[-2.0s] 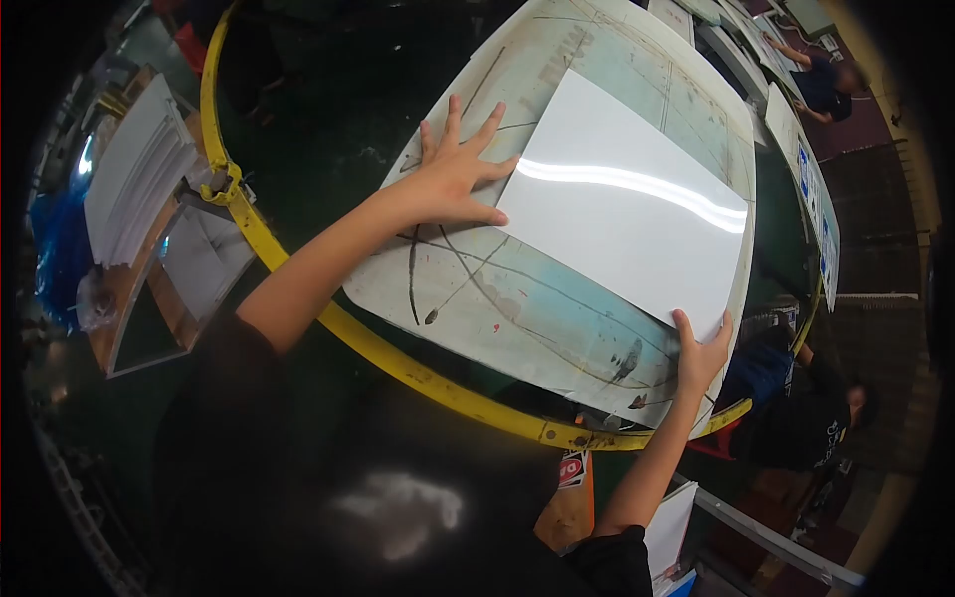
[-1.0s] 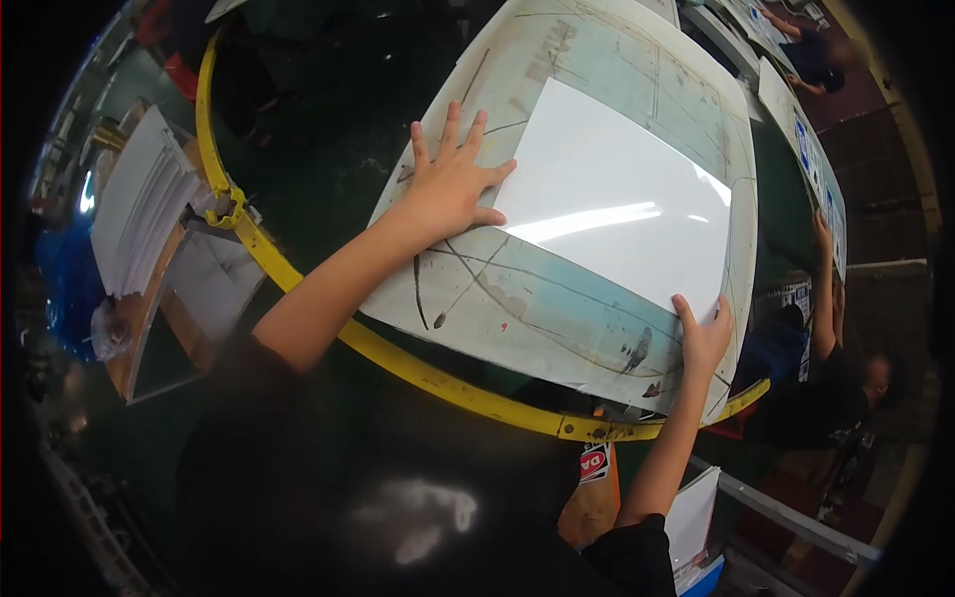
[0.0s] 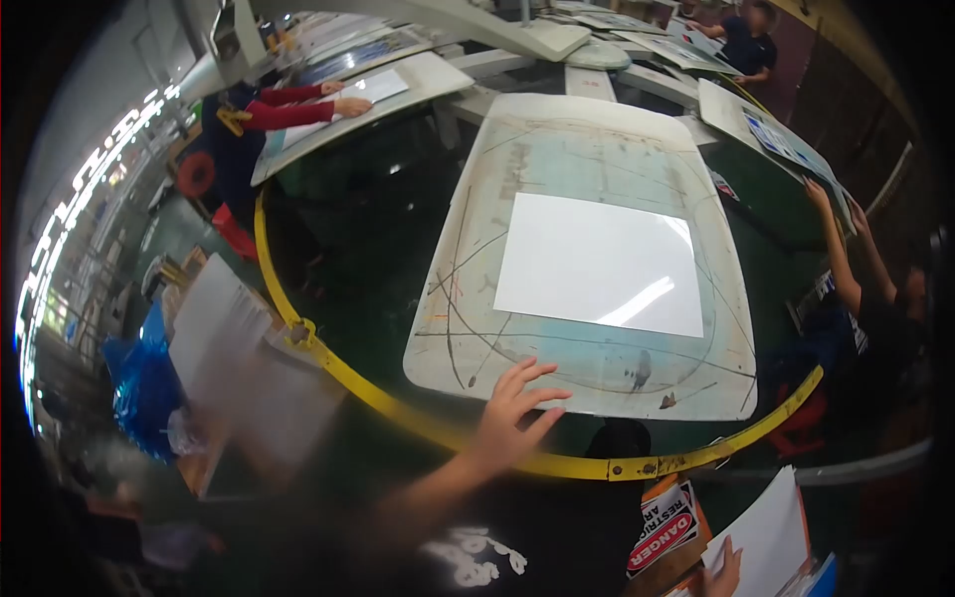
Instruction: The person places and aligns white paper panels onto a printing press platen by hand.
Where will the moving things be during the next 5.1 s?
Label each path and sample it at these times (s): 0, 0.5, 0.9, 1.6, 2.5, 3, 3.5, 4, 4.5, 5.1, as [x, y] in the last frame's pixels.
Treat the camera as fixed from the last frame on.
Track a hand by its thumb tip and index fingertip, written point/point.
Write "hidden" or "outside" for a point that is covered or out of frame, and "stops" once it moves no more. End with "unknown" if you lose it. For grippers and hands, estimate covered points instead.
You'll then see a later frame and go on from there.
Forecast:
white glossy paper panel: [761, 537] [758, 549] [797, 536] [744, 446] [690, 396] [640, 300] [595, 260] stops
left hand: [558, 413]/[565, 395] [605, 469]/[618, 457] outside/[722, 561] [639, 509]/[654, 507] [583, 456]/[587, 379] [545, 365]/[532, 288] [514, 308]/[501, 250] stops
right hand: [703, 563]/[732, 539] [747, 586]/[761, 578] outside [778, 525]/[793, 517] [767, 496]/[782, 476] [717, 367]/[759, 343] [661, 312]/[718, 276] [661, 308]/[713, 270] [661, 309]/[709, 271] [657, 312]/[705, 273]

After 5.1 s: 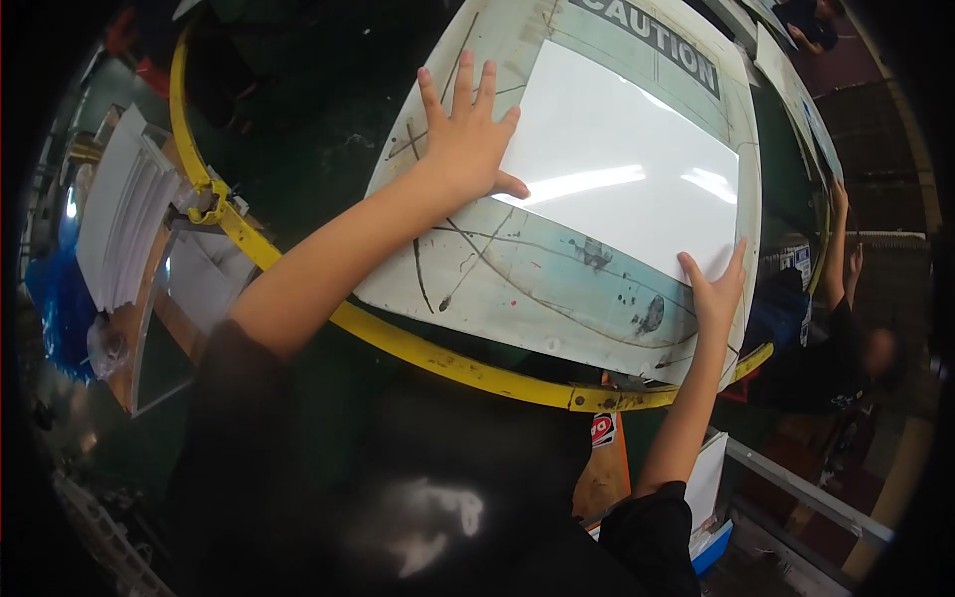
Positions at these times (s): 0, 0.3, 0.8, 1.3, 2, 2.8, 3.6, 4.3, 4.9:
white glossy paper panel: [624, 161] [632, 165] [640, 174] stops
white glossy paper panel: [706, 478] [706, 478] [706, 478] [706, 478] [706, 478] [694, 514] [736, 453] [649, 487] [663, 506]
left hand: [520, 193]/[514, 113] [517, 193]/[512, 112] [762, 581]/[774, 512] unknown
right hand: [683, 256]/[745, 239] [684, 256]/[741, 241] [698, 345]/[733, 326] [659, 497]/[684, 498] [627, 511]/[674, 491] [689, 552]/[706, 548] [612, 566]/[640, 584] [699, 509]/[715, 496] [719, 553]/[725, 516]

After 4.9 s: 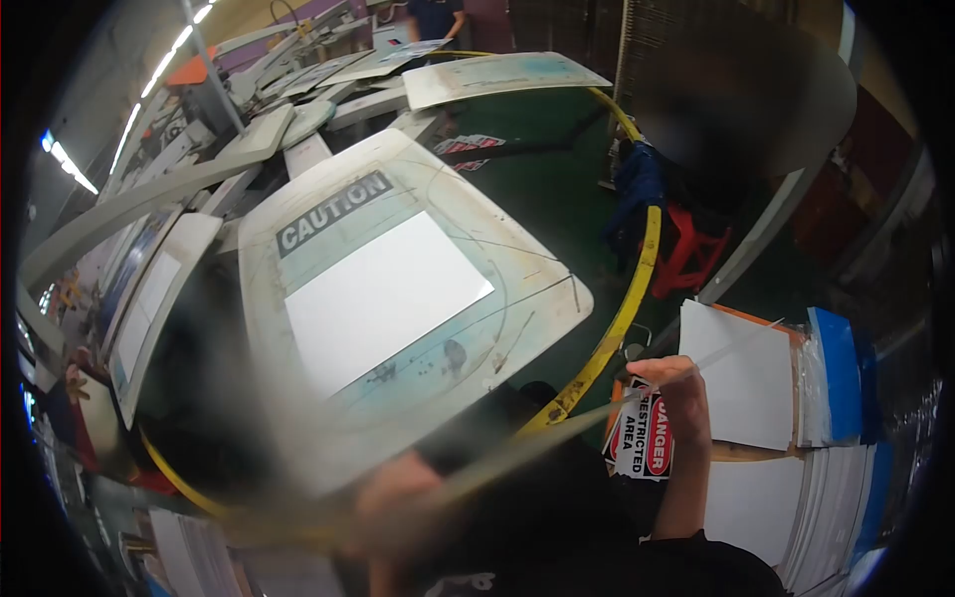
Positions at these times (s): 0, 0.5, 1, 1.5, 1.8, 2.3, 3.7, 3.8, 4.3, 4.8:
white glossy paper panel: [545, 443] [501, 451] [498, 462] [497, 429] [522, 507] [521, 505] [558, 517] [548, 508] [564, 520] [578, 517]
left hand: [344, 554]/[421, 482] [307, 521]/[323, 427] [310, 494]/[309, 432] [318, 476]/[332, 425] [316, 481]/[340, 422] [359, 483]/[392, 461] [372, 483]/[395, 431] [353, 497]/[415, 451] [404, 497]/[432, 460] [447, 521]/[464, 489]
right hand: [689, 397]/[660, 371] [670, 403]/[635, 345] [659, 373]/[630, 348] [693, 365]/[633, 345] [709, 373]/[623, 391] [691, 369]/[623, 340] [722, 372]/[653, 384] [719, 369]/[653, 374] [722, 368]/[638, 397] [720, 361]/[652, 337]

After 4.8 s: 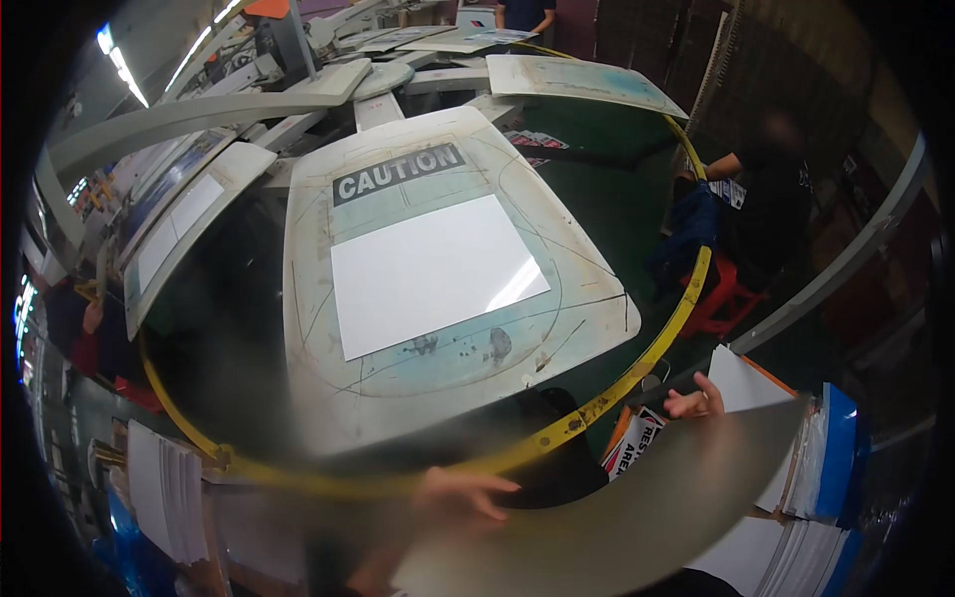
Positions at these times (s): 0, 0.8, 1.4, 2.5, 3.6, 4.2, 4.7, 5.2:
white glossy paper panel: [589, 530] [625, 494] [513, 365] [419, 267] [440, 271] [420, 277] [421, 280] [437, 274]
left hand: [476, 512]/[500, 482] [482, 466]/[524, 442] [411, 419]/[402, 408] [361, 337]/[335, 298] unknown
right hand: [750, 410]/[696, 373] [745, 393]/[702, 369] [659, 370]/[659, 353] [512, 261]/[539, 228] [501, 274]/[525, 236] [503, 277]/[527, 237] [513, 277]/[523, 238] [611, 373]/[613, 313]

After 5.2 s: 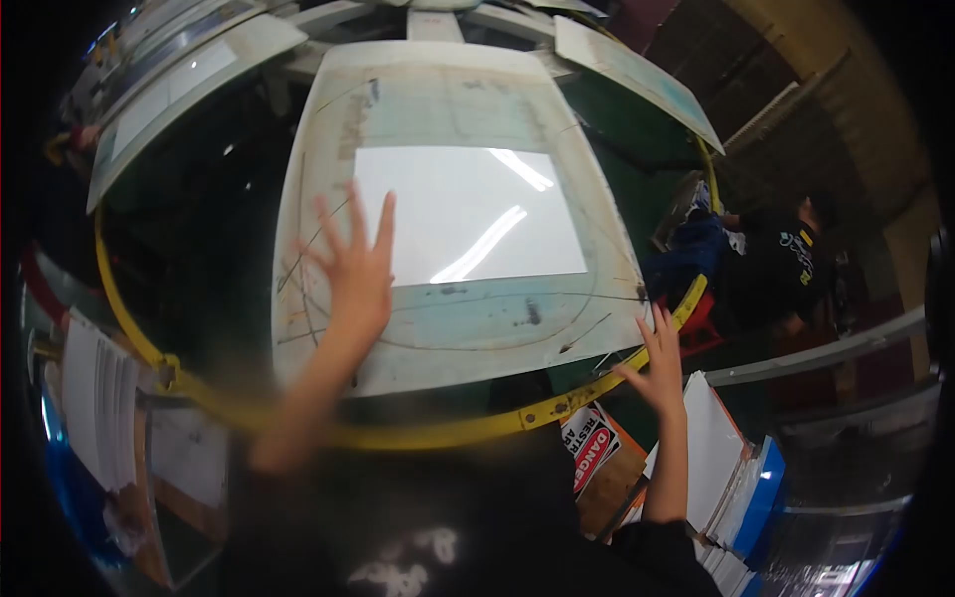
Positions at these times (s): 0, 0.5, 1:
left hand: [378, 272]/[391, 203] [486, 424]/[493, 406] [543, 443]/[554, 436]
right hand: [620, 372]/[644, 317] [655, 494]/[685, 462] [660, 500]/[685, 457]

